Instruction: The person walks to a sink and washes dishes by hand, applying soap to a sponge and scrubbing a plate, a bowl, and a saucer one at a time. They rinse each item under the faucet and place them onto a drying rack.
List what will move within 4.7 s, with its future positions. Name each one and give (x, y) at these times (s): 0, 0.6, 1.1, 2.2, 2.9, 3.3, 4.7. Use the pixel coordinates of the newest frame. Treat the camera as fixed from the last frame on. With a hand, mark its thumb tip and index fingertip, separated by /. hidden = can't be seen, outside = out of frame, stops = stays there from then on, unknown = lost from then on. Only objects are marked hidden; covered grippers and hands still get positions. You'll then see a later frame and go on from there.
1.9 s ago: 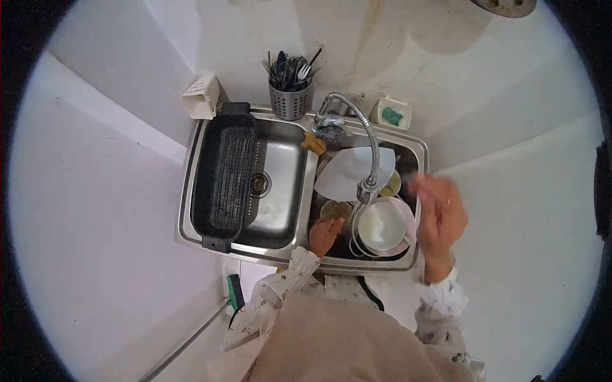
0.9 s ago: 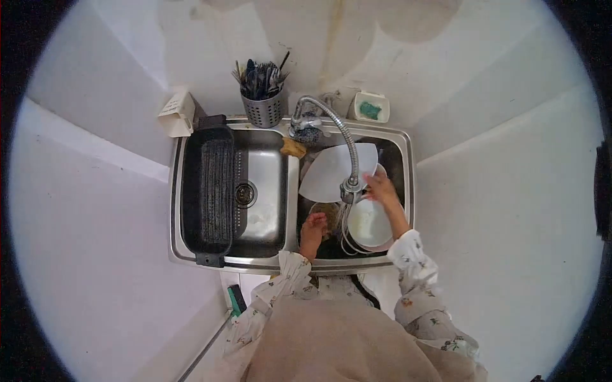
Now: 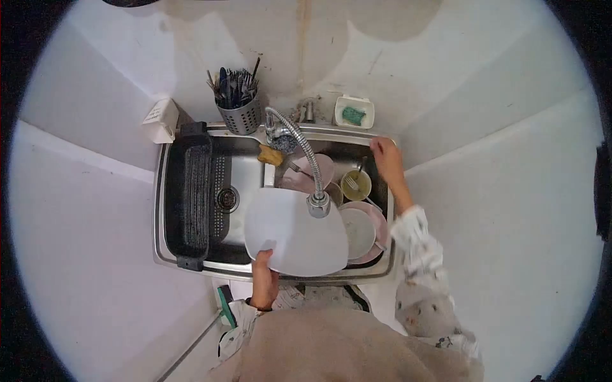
large white squarish plate: (295, 232) (273, 238) (281, 226) (268, 218) (259, 217) (263, 226) (256, 220)
green sponge: (353, 116) (362, 120) (269, 228) (247, 242) (271, 252) (254, 204) (291, 216)
left hand: (269, 250)/(271, 241) (244, 253)/(244, 245) (244, 233)/(262, 225) (227, 222)/(243, 213) (217, 225)/(232, 213) (231, 231)/(238, 217) (208, 233)/(224, 221)
right hand: (372, 142)/(374, 141) (355, 122)/(363, 113) (275, 237)/(276, 226) (254, 253)/(251, 241) (272, 253)/(271, 244) (257, 214)/(258, 206) (286, 223)/(286, 212)

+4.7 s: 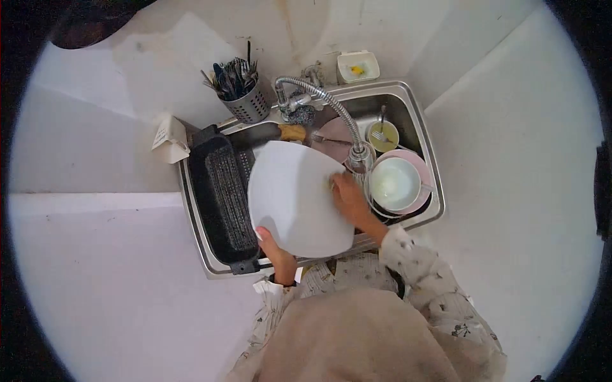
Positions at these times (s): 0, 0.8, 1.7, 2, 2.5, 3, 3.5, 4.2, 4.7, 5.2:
large white squarish plate: (300, 199) (310, 221) (281, 202) (269, 211) (279, 211) (306, 207) (344, 192) (374, 171) (375, 172) (383, 164)
green sponge: (334, 183) hidden (238, 201) (305, 165) (267, 222) (291, 200) (359, 65) (355, 70) stops
left hand: (257, 226)/(269, 210) (296, 229)/(275, 203) (253, 223)/(251, 219) (233, 234)/(235, 225) (253, 234)/(254, 224) (274, 232)/(277, 224) (307, 212)/(310, 208) (338, 186)/(346, 185) (339, 180)/(348, 183) (332, 163)/(333, 166)
right hand: (331, 191)/(328, 180) (347, 209)/(333, 197) (254, 212)/(241, 206) (310, 170)/(307, 159) (279, 227)/(268, 221) (303, 210)/(290, 199) (365, 67)/(364, 57) (352, 183)/(348, 165) (390, 147)/(394, 128) (421, 157)/(420, 151)

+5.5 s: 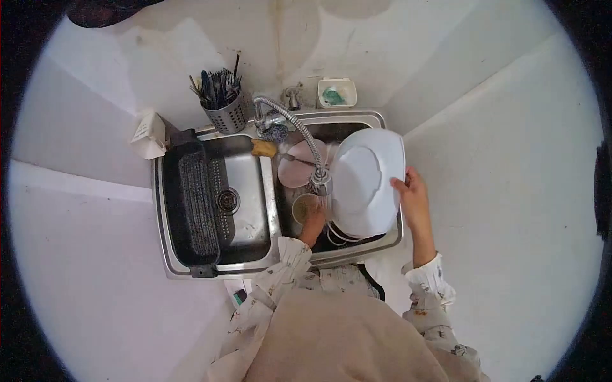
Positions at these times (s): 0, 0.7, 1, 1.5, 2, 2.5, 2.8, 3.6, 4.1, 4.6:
large white squarish plate: (366, 183) (370, 194) (375, 217) (318, 210) (316, 206) (347, 190) (350, 194) (362, 194) (328, 186) (331, 209)
left hand: (320, 200)/(322, 197) (308, 202)/(329, 208) (319, 206)/(342, 210) (283, 213)/(286, 208) (279, 209)/(284, 206) (304, 178)/(312, 175) (306, 196)/(309, 192) (311, 204)/(309, 201) (283, 198)/(279, 191) (284, 230)/(278, 227)
right hand: (394, 178)/(397, 171) (411, 229)/(407, 214) (391, 253)/(384, 243) (324, 197)/(333, 176) (310, 204)/(321, 181) (384, 181)/(386, 174) (386, 195)/(388, 188) (393, 203)/(398, 186) (363, 193)/(368, 181) (371, 198)/(366, 182)

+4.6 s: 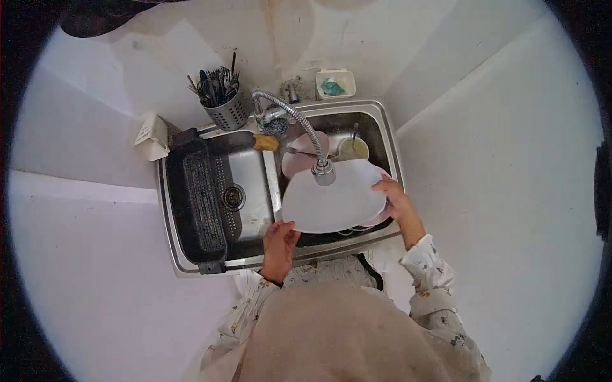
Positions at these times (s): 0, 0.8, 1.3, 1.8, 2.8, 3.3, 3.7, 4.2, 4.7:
large white squarish plate: (335, 197) (402, 176) (406, 174) (331, 199) (204, 180) (208, 178) (210, 180) (208, 184) (201, 190)
left hand: (289, 220)/(283, 218) (286, 218)/(290, 212) (281, 219)/(286, 214) (230, 229)/(235, 221) (219, 216)/(192, 206) (216, 218)/(200, 205) (213, 222)/(197, 208) (192, 232)/(179, 224) (169, 229)/(164, 227)
right hand: (374, 184)/(368, 169) (434, 168)/(432, 145) (438, 172)/(435, 145) (392, 334)/(375, 293) (196, 185)/(188, 193) (202, 175)/(194, 178) (200, 177)/(196, 180) (194, 183)/(190, 184) (189, 189)/(182, 191)

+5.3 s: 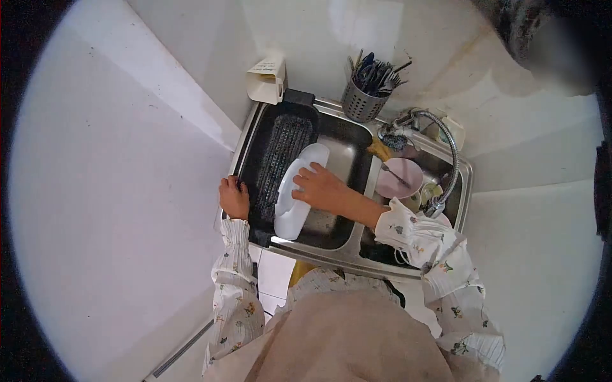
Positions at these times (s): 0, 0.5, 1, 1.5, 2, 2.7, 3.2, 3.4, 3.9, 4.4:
green sponge: (448, 136) (448, 136) (448, 136) (448, 136) (448, 136) (448, 136) (448, 136) (448, 136) (446, 131) (423, 233)
white bowl: (419, 236) (419, 236) (419, 236) (419, 236) (424, 235) (415, 224) (398, 217) (391, 219) (387, 216) (393, 212)
left hand: (241, 181)/(235, 176) (244, 181)/(236, 172) (247, 179)/(234, 172) (306, 242)/(297, 239) (384, 253)/(387, 242) (399, 237)/(393, 226) (394, 221)/(388, 200) (388, 221)/(387, 197) (379, 219)/(371, 202) (390, 205)/(382, 196)
right hand: (306, 195)/(299, 192) (309, 189)/(300, 183) (377, 169)/(370, 158) (409, 229)/(407, 228) (426, 253)/(424, 246) (419, 247)/(419, 238) (451, 213)/(451, 209) (464, 150)/(466, 146) (444, 130)/(452, 124) (426, 238)/(430, 226)

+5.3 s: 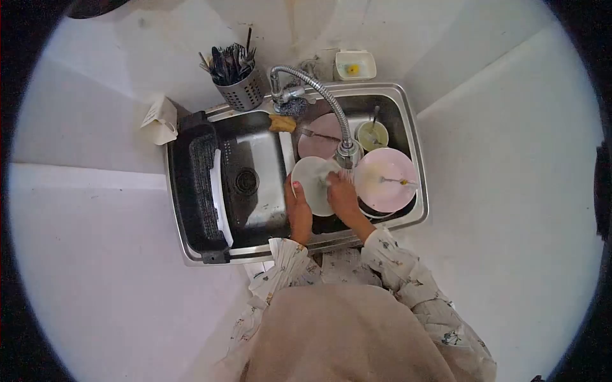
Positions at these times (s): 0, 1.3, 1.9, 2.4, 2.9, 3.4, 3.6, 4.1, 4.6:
green sponge: (327, 180) (330, 172) (333, 183) (323, 192) (326, 192) (319, 187) (316, 185) (307, 178) (312, 169)
white bowl: (317, 186) (322, 182) (322, 176) (330, 174) (334, 177) (347, 182) (340, 185) (312, 180) (304, 193)
left hand: (295, 179)/(294, 171) (301, 174)/(301, 167) (302, 168)/(299, 161) (311, 167)/(307, 162) (307, 164)/(310, 161) (321, 177)/(333, 176) (315, 177)/(326, 172) (299, 178)/(299, 171) (288, 185)/(285, 181)
right hand: (329, 185)/(327, 173) (331, 179)/(331, 169) (336, 186)/(334, 178) (326, 189)/(326, 177) (325, 199)/(328, 184) (364, 162)/(355, 167) (364, 173)/(356, 178) (313, 180)/(312, 171) (313, 167)/(313, 160)

